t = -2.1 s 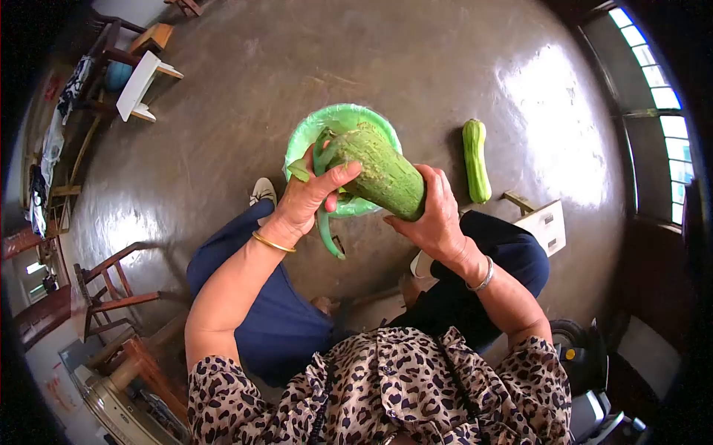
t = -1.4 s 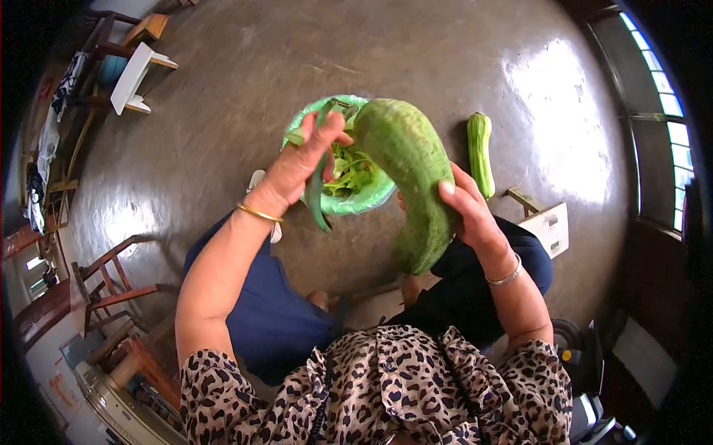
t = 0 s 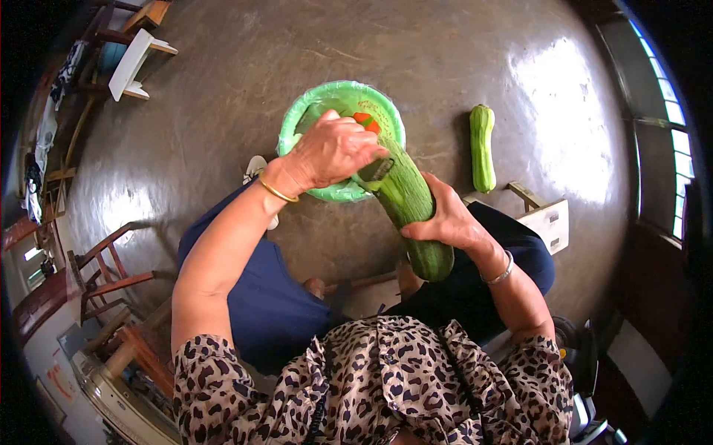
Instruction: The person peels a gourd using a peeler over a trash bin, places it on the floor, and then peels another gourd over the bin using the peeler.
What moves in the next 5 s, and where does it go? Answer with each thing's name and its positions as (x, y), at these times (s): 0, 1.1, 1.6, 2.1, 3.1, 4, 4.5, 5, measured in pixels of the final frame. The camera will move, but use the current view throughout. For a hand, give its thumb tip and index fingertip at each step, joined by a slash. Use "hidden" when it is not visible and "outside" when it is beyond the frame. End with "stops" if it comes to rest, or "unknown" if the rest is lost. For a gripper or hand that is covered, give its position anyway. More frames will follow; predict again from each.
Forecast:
large curved green gourd: (410, 202) (406, 196) (422, 192) (409, 198) (424, 186) (411, 199) (421, 190) (412, 192)
green vegetable peeler: (351, 156) (337, 155) (287, 139) (350, 151) (297, 161) (334, 149) (296, 151) (323, 139)
left hand: (381, 156)/(366, 156) (368, 152)/(353, 149) (337, 143)/(321, 147) (398, 156)/(377, 154) (348, 167)/(336, 161) (364, 139)/(365, 138) (341, 159)/(330, 154) (370, 149)/(357, 145)
right hand: (406, 231)/(406, 187) (405, 226)/(410, 181) (416, 219)/(421, 173) (403, 212)/(396, 175) (416, 203)/(418, 164) (409, 224)/(405, 177) (410, 212)/(415, 167) (399, 210)/(406, 171)

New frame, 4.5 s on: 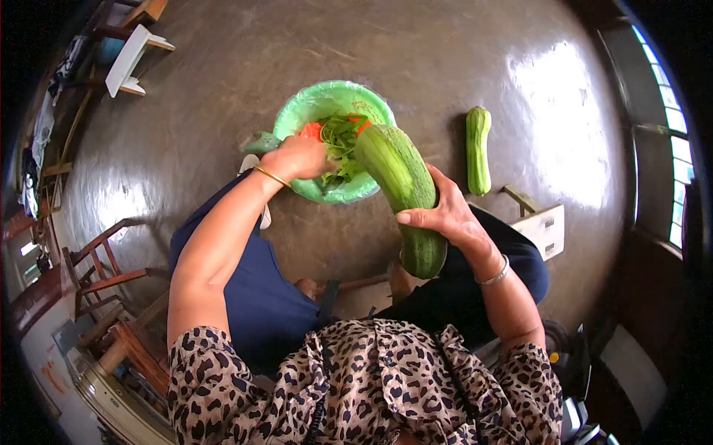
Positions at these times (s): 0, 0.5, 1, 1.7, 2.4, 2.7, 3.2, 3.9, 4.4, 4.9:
large curved green gourd: (412, 195) (403, 196) (395, 207) (407, 190) (384, 202) (383, 203) (398, 181) (392, 186) (389, 187) (382, 189)
green vegetable peeler: (287, 151) (314, 140) (337, 160) (301, 144) (330, 149) (298, 137) (293, 143) (312, 140) (313, 141) (317, 139)
left hand: (333, 160)/(322, 155) (361, 152)/(348, 147) (372, 158)/(372, 159) (336, 149)/(335, 147) (368, 161)/(367, 156) (341, 152)/(340, 152) (340, 144)/(324, 144) (343, 132)/(348, 128) (354, 129)/(349, 133) (354, 151)/(358, 148)
right hand: (400, 217)/(407, 170) (389, 215)/(398, 174) (391, 234)/(400, 192) (411, 241)/(417, 182) (385, 228)/(392, 179) (401, 247)/(402, 192) (408, 226)/(415, 175) (407, 230)/(412, 179) (405, 231)/(408, 175) (399, 233)/(400, 184)

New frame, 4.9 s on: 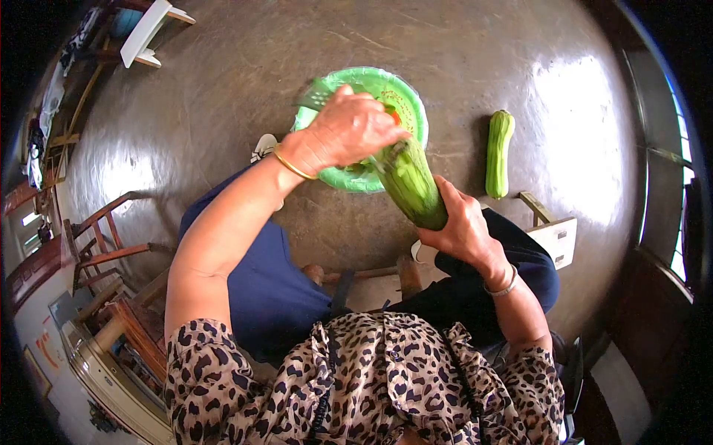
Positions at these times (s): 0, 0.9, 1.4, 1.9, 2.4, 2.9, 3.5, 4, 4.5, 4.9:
large curved green gourd: (412, 184) (438, 172) (447, 177) (433, 192) (442, 201) (467, 191) (440, 193) (456, 191) (464, 185) (453, 185)
green vegetable peeler: (351, 125) (327, 112) (334, 97) (366, 121) (361, 121) (307, 122) (374, 128) (355, 119) (316, 113) (299, 109)
left hand: (388, 142)/(393, 139) (371, 101)/(349, 110) (369, 72)/(351, 85) (418, 125)/(406, 121) (394, 130)/(395, 127) (362, 130)/(341, 132) (415, 136)/(420, 132) (386, 109)/(384, 111) (368, 101)/(355, 112) (357, 108)/(337, 118)
right hand: (425, 231)/(431, 181) (428, 198)/(444, 157) (454, 160)/(438, 144) (419, 192)/(425, 144) (436, 209)/(430, 163) (466, 213)/(460, 155) (433, 203)/(432, 153) (454, 215)/(455, 156) (472, 219)/(460, 151) (463, 175)/(444, 153)

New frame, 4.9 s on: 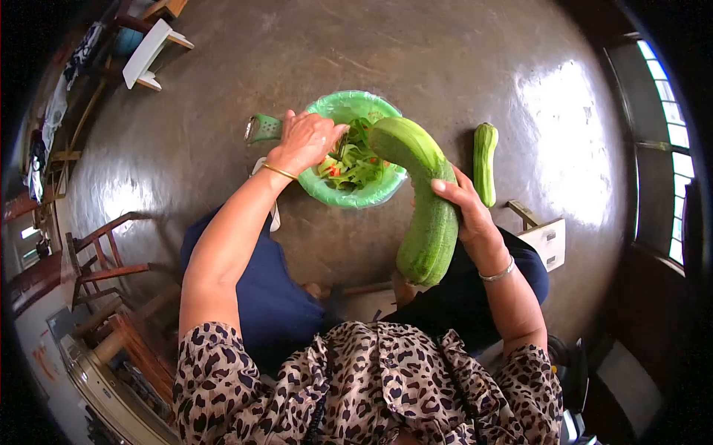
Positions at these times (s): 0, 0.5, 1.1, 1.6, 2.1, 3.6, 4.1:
large curved green gourd: (432, 191) (413, 205) (456, 189) (461, 173) (427, 184) (425, 199) (453, 187)
green vegetable peeler: (292, 131) (362, 151) (315, 139) (301, 128) (368, 137) (360, 137) (318, 135)
left hand: (343, 129)/(327, 139) (402, 155)/(399, 156) (348, 140)/(337, 143) (349, 116)/(328, 125) (417, 144)/(392, 143) (401, 134)/(395, 134) (353, 132)/(355, 128)
right hand: (439, 179)/(423, 164) (407, 201)/(400, 168) (476, 195)/(440, 168) (478, 158)/(446, 146) (426, 175)/(412, 158) (425, 187)/(418, 171) (464, 200)/(441, 165)

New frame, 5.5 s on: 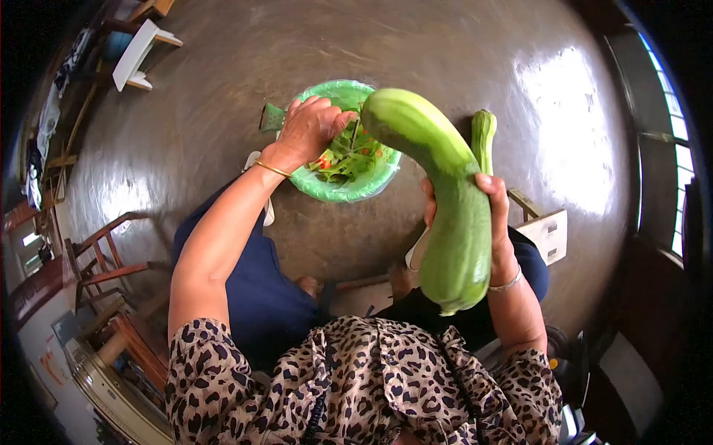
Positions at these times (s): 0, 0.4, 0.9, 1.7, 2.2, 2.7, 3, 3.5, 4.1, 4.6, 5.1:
large curved green gourd: (457, 189) (437, 165) (410, 185) (427, 183) (417, 187) (443, 167) (420, 180) (416, 186) (414, 191) (412, 185) (443, 169)
green vegetable peeler: (306, 125) (282, 114) (332, 123) (315, 117) (308, 114) (310, 118) (350, 135) (321, 128) (352, 139) (318, 124) (298, 125)
left hand: (348, 122)/(332, 128) (321, 95)/(309, 104) (393, 135)/(377, 125) (356, 115)/(345, 118) (355, 116)/(347, 113) (355, 110)/(342, 113) (402, 139)/(388, 131) (366, 129)/(349, 126) (399, 144)/(392, 139) (366, 122)/(346, 119) (339, 118)/(327, 121)
right hand: (481, 172)/(429, 170) (458, 145)/(415, 152) (420, 157)/(390, 169) (442, 161)/(416, 172) (434, 173)/(410, 166) (466, 145)/(424, 157) (433, 149)/(396, 165) (443, 169)/(411, 179) (428, 160)/(402, 171) (434, 167)/(403, 179) (478, 147)/(422, 150)

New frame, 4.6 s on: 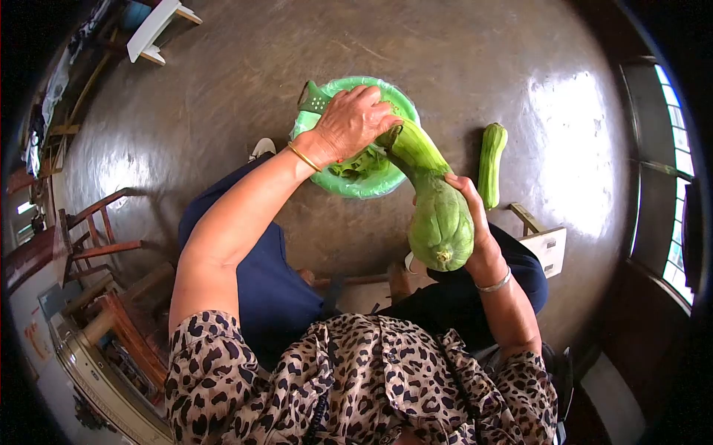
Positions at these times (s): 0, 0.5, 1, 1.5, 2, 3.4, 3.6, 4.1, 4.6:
large curved green gourd: (432, 189) (468, 177) (443, 184) (420, 210) (414, 215) (410, 227) (408, 227) (419, 215) (421, 224)
green vegetable peeler: (345, 117) (321, 115) (323, 116) (369, 137) (340, 129) (331, 114) (346, 125) (337, 114) (375, 150)
left hand: (393, 122)/(373, 116) (364, 114)/(351, 116) (355, 100)/(348, 101) (417, 173)/(397, 163) (390, 149)/(369, 144) (383, 129)/(368, 126) (389, 138)/(380, 136) (385, 111)/(374, 113) (420, 168)/(401, 164)
right hand: (456, 174)/(424, 183) (502, 161)/(450, 156) (482, 182)/(422, 154) (422, 189)/(395, 181) (414, 207)/(394, 195) (413, 224)/(397, 201) (410, 224)/(395, 200) (423, 205)/(403, 189) (428, 198)/(396, 209)

